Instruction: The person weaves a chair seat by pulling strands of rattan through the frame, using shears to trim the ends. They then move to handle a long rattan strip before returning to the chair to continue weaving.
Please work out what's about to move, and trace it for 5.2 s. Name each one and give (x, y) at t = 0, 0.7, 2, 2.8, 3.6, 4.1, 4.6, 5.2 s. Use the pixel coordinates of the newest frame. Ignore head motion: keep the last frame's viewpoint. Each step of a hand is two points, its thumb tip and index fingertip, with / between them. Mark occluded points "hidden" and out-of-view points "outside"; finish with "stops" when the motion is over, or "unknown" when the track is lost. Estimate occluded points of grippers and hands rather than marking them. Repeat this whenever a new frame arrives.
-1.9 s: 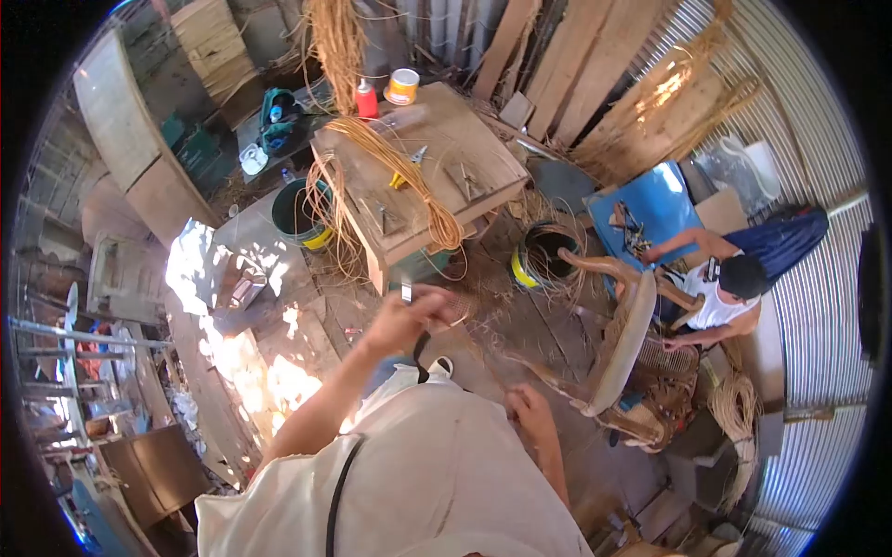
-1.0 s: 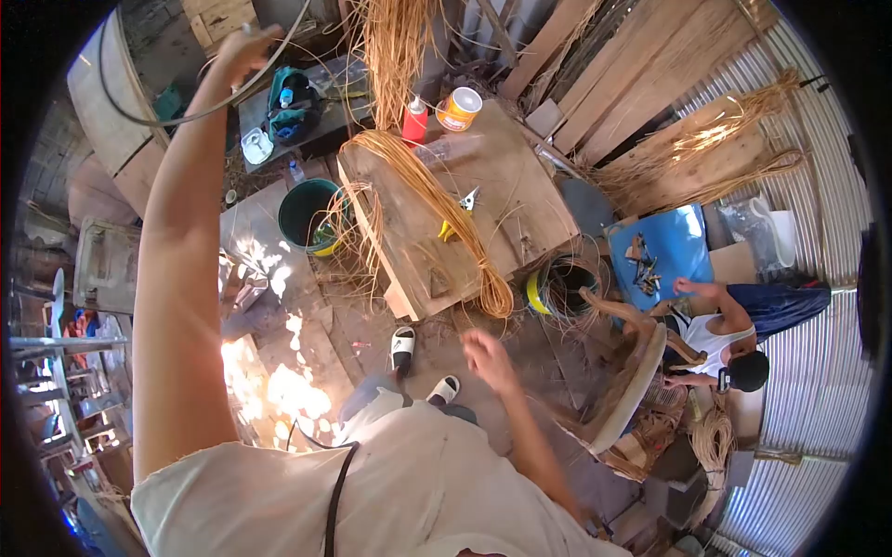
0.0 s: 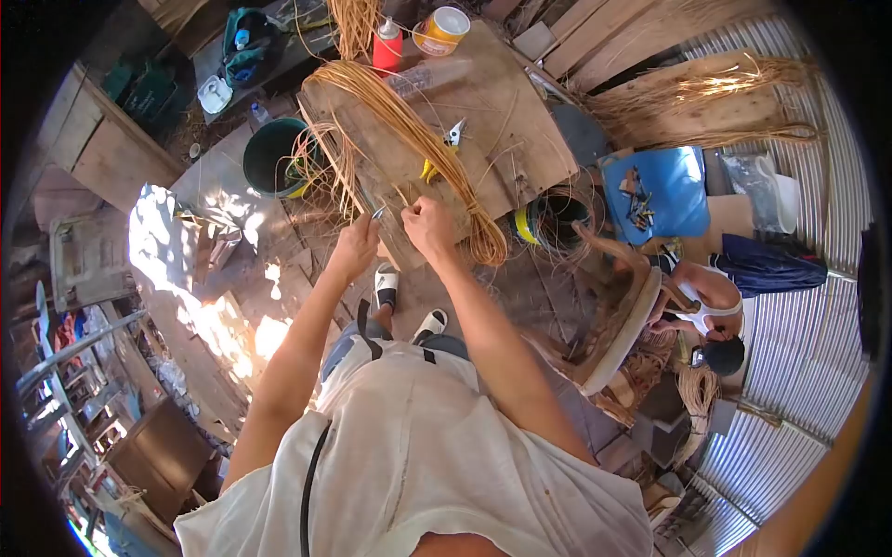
long thin rattan strand: (403, 196) (408, 209) (431, 248) (430, 293) (492, 348) (568, 401) (476, 426) (372, 152)
small metal knife: (378, 213) (408, 219) (413, 221) (411, 220) (406, 218) (415, 422) (443, 438) (414, 312)
left hand: (378, 222)/(370, 229) (405, 229)/(396, 226) (406, 238)/(398, 228) (403, 241)/(397, 235) (403, 239)/(390, 235) (461, 431)/(453, 430) (455, 449)/(435, 441) (280, 33)/(280, 25)
right hand: (408, 209)/(413, 214) (419, 231)/(425, 234) (455, 275)/(446, 279) (505, 369)/(515, 341) (536, 423)/(535, 423) (638, 393)/(635, 393) (507, 435)/(502, 426) (447, 261)/(446, 262)

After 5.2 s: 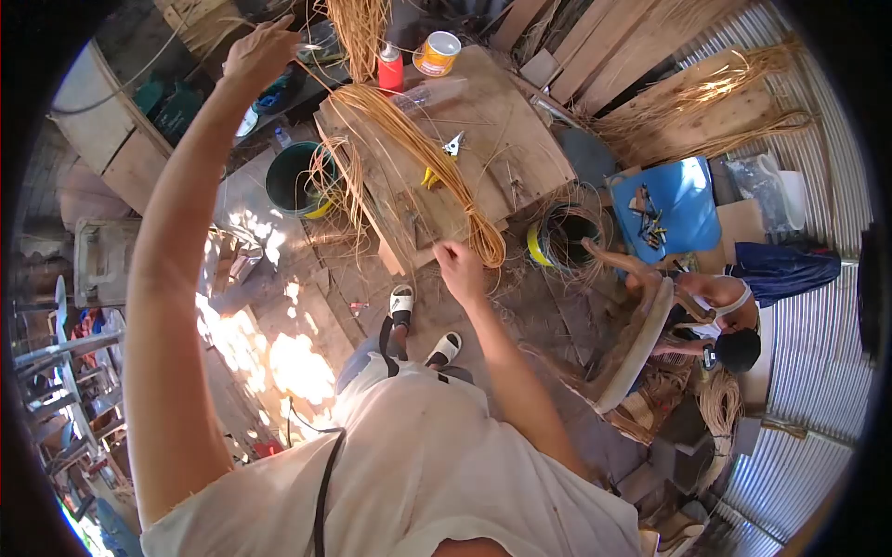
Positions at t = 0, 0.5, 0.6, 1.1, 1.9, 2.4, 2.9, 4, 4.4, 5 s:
long thin rattan strand: (369, 146) (409, 208) (410, 209) (419, 223) (460, 307) (422, 231) (471, 335) (528, 439) (481, 396) (328, 297)
small metal knife: (406, 292) (396, 215) (400, 214) (408, 217) (413, 221) (416, 220) (418, 222) (473, 421) (385, 386) (233, 332)
left hand: (294, 48)/(295, 41) (398, 223)/(387, 227) (398, 224)/(390, 227) (405, 224)/(394, 223) (407, 239)/(399, 234) (411, 239)/(402, 232) (416, 242)/(407, 234) (514, 427)/(516, 410) (425, 382)/(431, 364) (255, 329)/(261, 333)
right hand: (439, 247)/(440, 251) (417, 221)/(420, 224) (418, 219)/(420, 221) (427, 237)/(432, 242) (518, 403)/(520, 398) (429, 241)/(434, 242) (549, 453)/(548, 451) (551, 467)/(551, 464) (532, 446)/(530, 441) (409, 294)/(421, 282)

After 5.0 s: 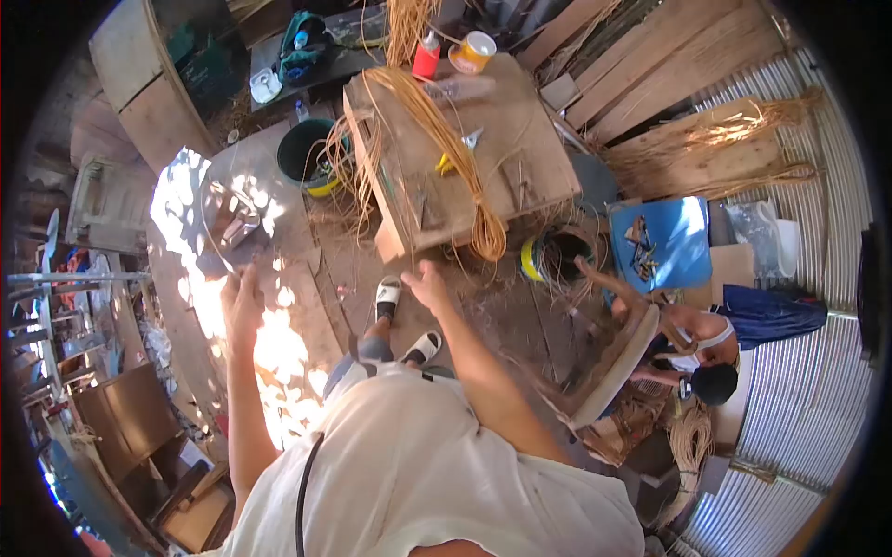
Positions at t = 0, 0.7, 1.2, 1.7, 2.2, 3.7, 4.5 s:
long thin rattan strand: (328, 258) (411, 182) (415, 171) (425, 193) (427, 192) (453, 288) (460, 298)
small metal knife: (229, 267) (372, 120) (372, 176) (417, 190) (418, 189) (423, 201) (424, 200)
left hand: (251, 268)/(256, 275) (395, 129)/(395, 137) (378, 180)/(372, 185) (414, 196)/(405, 198) (414, 194)/(406, 194) (416, 207)/(410, 206) (418, 212)/(412, 208)
right hand: (407, 271)/(419, 263) (441, 224)/(436, 228) (426, 185)/(427, 195) (432, 208)/(436, 217) (434, 201)/(437, 208) (496, 397)/(504, 384) (498, 374)/(497, 374)

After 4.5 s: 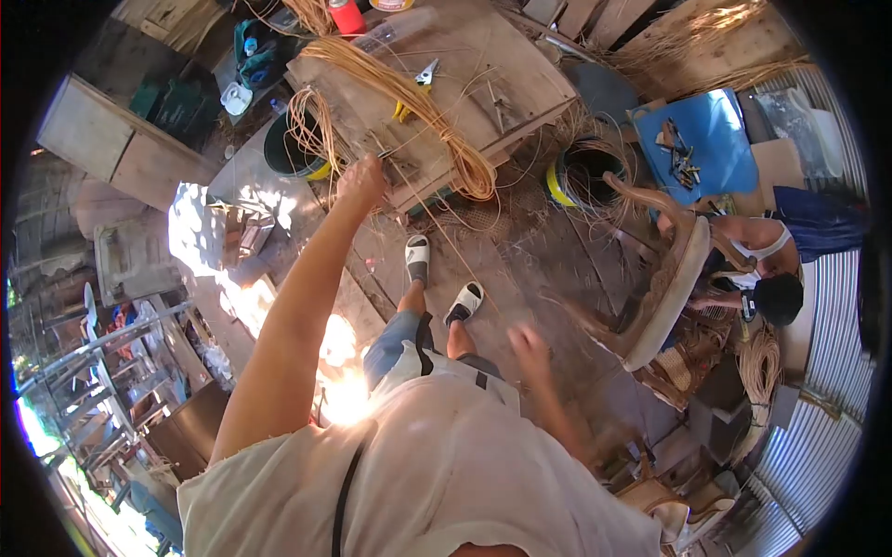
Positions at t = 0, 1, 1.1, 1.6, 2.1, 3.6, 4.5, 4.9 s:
long thin rattan strand: (453, 251) (280, 435) (283, 453) (258, 551) (246, 550) (133, 431) (125, 467) (123, 466)
small metal knife: (382, 156) (222, 418) (236, 442) hidden hidden hidden (132, 476) (131, 474)
left hand: (378, 171)/(372, 168) (227, 417)/(236, 415) (246, 442)/(263, 442) (263, 553)/(261, 534) outside/(267, 556) (206, 486)/(209, 482) (125, 469)/(125, 467) (124, 467)/(125, 466)
right hand: (513, 331)/(514, 330) (356, 452)/(356, 441) (347, 466)/(351, 460) outside (245, 548)/(250, 551) (105, 406)/(108, 407) (123, 464)/(125, 463) (119, 466)/(120, 464)

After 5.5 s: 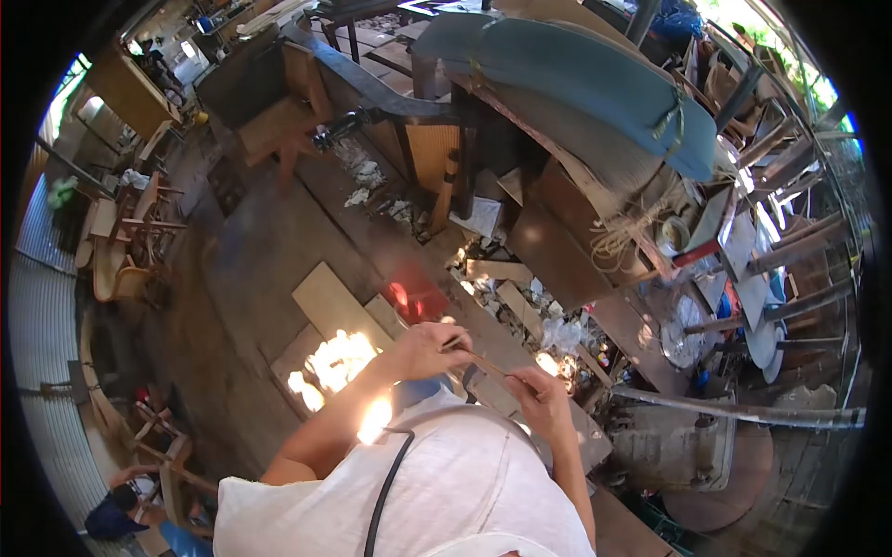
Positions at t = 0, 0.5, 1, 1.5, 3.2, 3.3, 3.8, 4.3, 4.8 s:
long thin rattan strand: (491, 366) (316, 194) (336, 140) (367, 142) hidden hidden hidden hidden hidden
small metal knife: (452, 343) (243, 230) hidden hidden (203, 329) (205, 327) hidden hidden hidden
left hand: (468, 363)/(465, 354) (255, 228)/(246, 217) (312, 317)/(312, 321) (314, 297)/(317, 303) (201, 330)/(210, 335) (208, 321)/(217, 325) (229, 308)/(232, 319) (235, 360)/(245, 360) (191, 400)/(198, 399)
right hand: (513, 382)/(514, 378) (338, 164)/(341, 165) (316, 109)/(318, 114) (350, 101)/(355, 103) (320, 136)/(320, 139) (317, 178)/(322, 177) (251, 166)/(253, 163) (212, 239)/(213, 241) (179, 296)/(181, 296)

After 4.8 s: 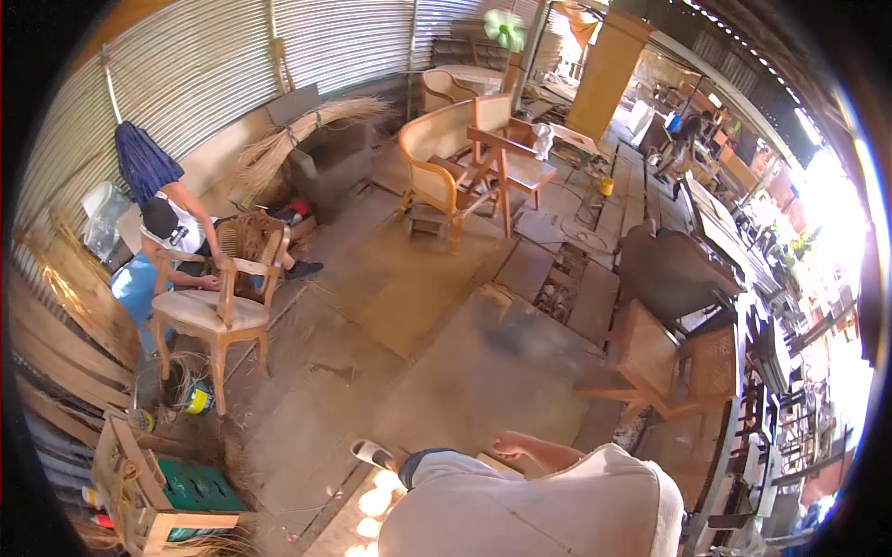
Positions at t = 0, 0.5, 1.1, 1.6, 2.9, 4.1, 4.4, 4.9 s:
long thin rattan strand: hidden hidden hidden hidden outside (705, 477) (704, 473) (729, 471)
small metal knife: hidden hidden hidden (325, 487) (572, 490) (721, 453) (719, 435) (647, 437)
left hand: (359, 504)/(365, 513) (269, 460)/(273, 469) (251, 481)/(249, 487) (334, 499)/(328, 501) (574, 499)/(567, 504) (725, 448)/(724, 447) (727, 429)/(718, 416) (674, 434)/(640, 412)
right hand: (498, 449)/(498, 454) (330, 379)/(329, 376) (400, 526)/(400, 524) outside outside (719, 511)/(718, 509) (715, 510)/(712, 511) (739, 476)/(737, 476)

